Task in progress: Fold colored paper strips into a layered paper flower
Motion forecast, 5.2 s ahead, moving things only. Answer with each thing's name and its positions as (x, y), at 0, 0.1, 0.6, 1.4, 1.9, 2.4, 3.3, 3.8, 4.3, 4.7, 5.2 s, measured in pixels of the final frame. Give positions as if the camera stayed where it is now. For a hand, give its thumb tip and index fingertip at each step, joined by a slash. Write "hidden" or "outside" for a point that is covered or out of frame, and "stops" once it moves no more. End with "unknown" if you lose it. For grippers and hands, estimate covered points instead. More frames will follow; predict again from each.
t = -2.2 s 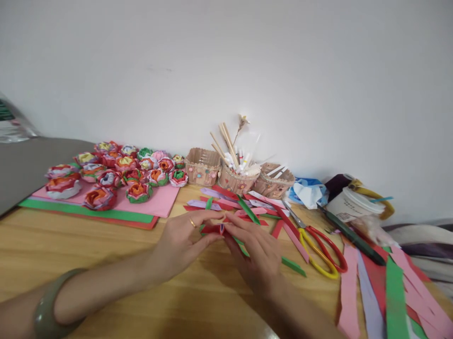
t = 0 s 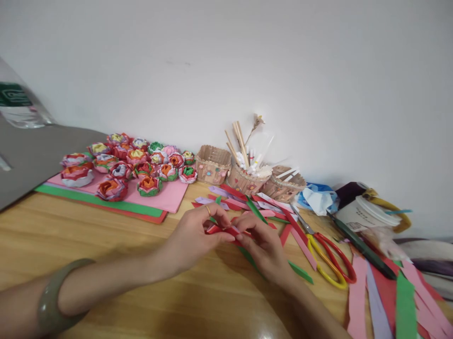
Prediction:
red folded paper flower: (224, 230) (225, 231) (226, 233) (223, 237) (225, 251) (220, 255) (217, 245) (220, 244) (224, 243) (228, 226) (226, 226)
left hand: (234, 235)/(229, 230) (235, 235)/(231, 231) (233, 235)/(233, 233) (233, 237)/(224, 240) (229, 231)/(224, 229) (227, 238)/(225, 234) (225, 231)/(222, 231) (219, 233)/(220, 239) (225, 232)/(224, 235) (224, 221)/(225, 224) (222, 218)/(227, 224)
right hand: (236, 234)/(236, 238) (237, 235)/(235, 240) (239, 235)/(236, 241) (235, 237)/(234, 240) (231, 230)/(231, 232) (231, 237)/(230, 243) (228, 235)/(223, 241) (231, 236)/(229, 244) (235, 233)/(229, 239) (239, 229)/(232, 214) (231, 227)/(228, 225)

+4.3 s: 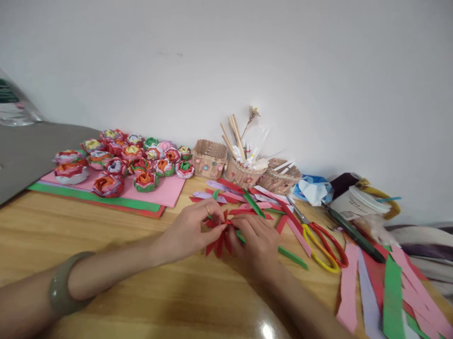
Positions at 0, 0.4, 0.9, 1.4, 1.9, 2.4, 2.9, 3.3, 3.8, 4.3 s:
red folded paper flower: (222, 234) (226, 218) (224, 218) (222, 217) (223, 220) (222, 222) (225, 224) (227, 228) (221, 221) (223, 217)
left hand: (223, 223)/(222, 227) (222, 213)/(223, 215) (220, 210)/(224, 216) (213, 206)/(214, 209) (217, 224)/(223, 229) (217, 220)/(225, 222) (215, 222)/(220, 231) (218, 226)/(227, 231) (222, 219)/(220, 221) (224, 213)/(213, 217)
right hand: (233, 224)/(227, 230) (236, 220)/(229, 206) (229, 219)/(226, 216) (228, 223)/(226, 222) (228, 217)/(230, 215) (227, 221)/(232, 222) (229, 222)/(231, 221) (233, 227)/(234, 223) (227, 223)/(224, 220) (229, 220)/(224, 218)

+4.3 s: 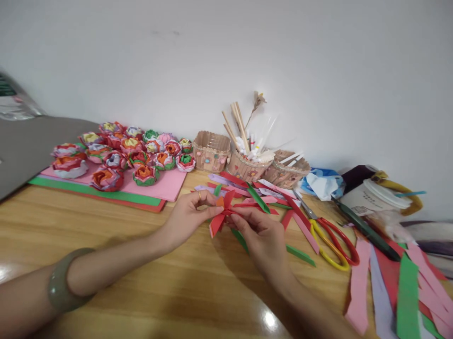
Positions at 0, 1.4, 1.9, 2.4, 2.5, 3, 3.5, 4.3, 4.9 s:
red folded paper flower: (225, 213) (227, 219) (228, 220) (224, 221) (224, 221) (226, 223) (223, 234) (224, 226) (223, 227)
left hand: (226, 209)/(214, 212) (225, 217)/(229, 216) (223, 216)/(228, 216) (228, 220)/(229, 217) (227, 220)/(230, 217) (230, 222)/(229, 222) (229, 224)/(229, 225) (224, 217)/(225, 218) (223, 220)/(215, 219)
right hand: (232, 215)/(227, 213) (231, 220)/(230, 221) (233, 221)/(234, 227) (234, 224)/(235, 231) (237, 224)/(234, 231) (240, 224)/(233, 234) (231, 225)/(236, 227) (236, 219)/(233, 225) (230, 222)/(229, 230)

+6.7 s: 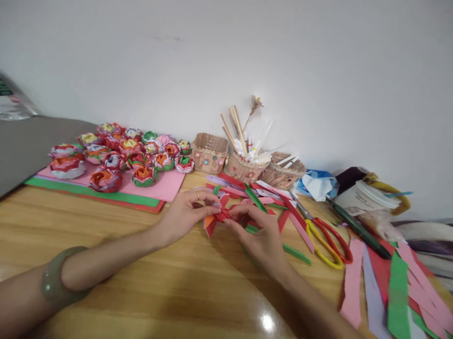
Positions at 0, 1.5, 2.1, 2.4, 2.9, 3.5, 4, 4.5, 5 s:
red folded paper flower: (219, 216) (222, 215) (219, 230) (219, 233) (218, 224) (219, 223) (219, 222) (222, 225) (221, 227)
left hand: (221, 209)/(220, 210) (218, 205)/(214, 206) (226, 224)/(226, 217) (227, 228)/(221, 218) (222, 225)/(216, 214) (223, 223)/(215, 219) (219, 225)/(216, 220) (224, 225)/(226, 219) (229, 228)/(220, 218)
right hand: (226, 220)/(229, 218) (233, 206)/(230, 204) (225, 221)/(235, 214) (225, 222)/(229, 218) (233, 217)/(226, 215) (231, 221)/(224, 215) (227, 223)/(223, 217) (227, 223)/(229, 226) (228, 222)/(234, 224)

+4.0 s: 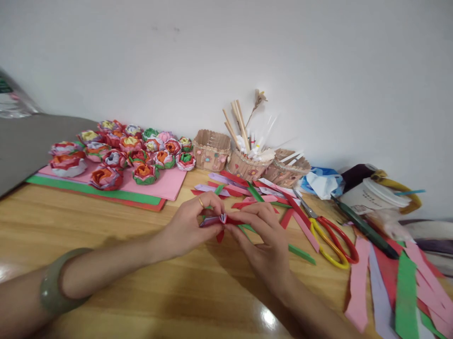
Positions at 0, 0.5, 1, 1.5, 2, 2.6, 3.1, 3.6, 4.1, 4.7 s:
red folded paper flower: (222, 221) (224, 224) (224, 226) (221, 233) (221, 235) (216, 233) (220, 231) (219, 229) (224, 214) (223, 215)
left hand: (221, 224)/(218, 219) (227, 225)/(228, 219) (231, 228)/(222, 217) (229, 228)/(217, 217) (227, 222)/(220, 219) (224, 221)/(220, 216) (222, 218)/(222, 219) (220, 222)/(218, 221) (223, 206)/(217, 205) (220, 201)/(215, 203)
right hand: (230, 222)/(226, 217) (230, 222)/(231, 225) (231, 221)/(237, 224) (225, 219)/(227, 224) (224, 217)/(228, 222) (225, 220)/(226, 222) (232, 219)/(227, 219) (231, 222)/(229, 229) (238, 213)/(237, 209) (229, 213)/(235, 230)

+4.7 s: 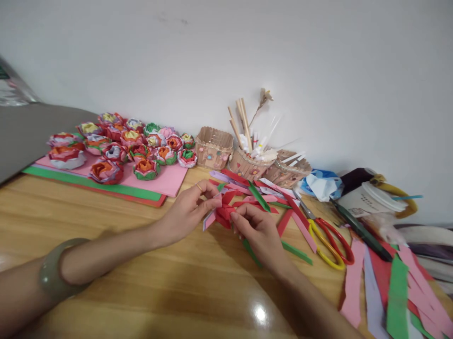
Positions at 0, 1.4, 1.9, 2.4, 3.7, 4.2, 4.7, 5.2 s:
red folded paper flower: (224, 213) (227, 223) (228, 221) (230, 217) (229, 220) (224, 220) (224, 233) (221, 238)
left hand: (222, 199)/(217, 200) (227, 206)/(226, 198) (228, 216)/(227, 211) (227, 216)/(227, 215) (228, 217)/(232, 219) (231, 220)/(226, 220) (234, 226)/(225, 221) (227, 219)/(227, 221)
right hand: (231, 211)/(236, 228) (235, 211)/(229, 202) (233, 218)/(231, 213) (234, 220)/(236, 225) (238, 224)/(230, 228) (236, 221)/(233, 229) (233, 220)/(236, 222) (233, 220)/(234, 226)

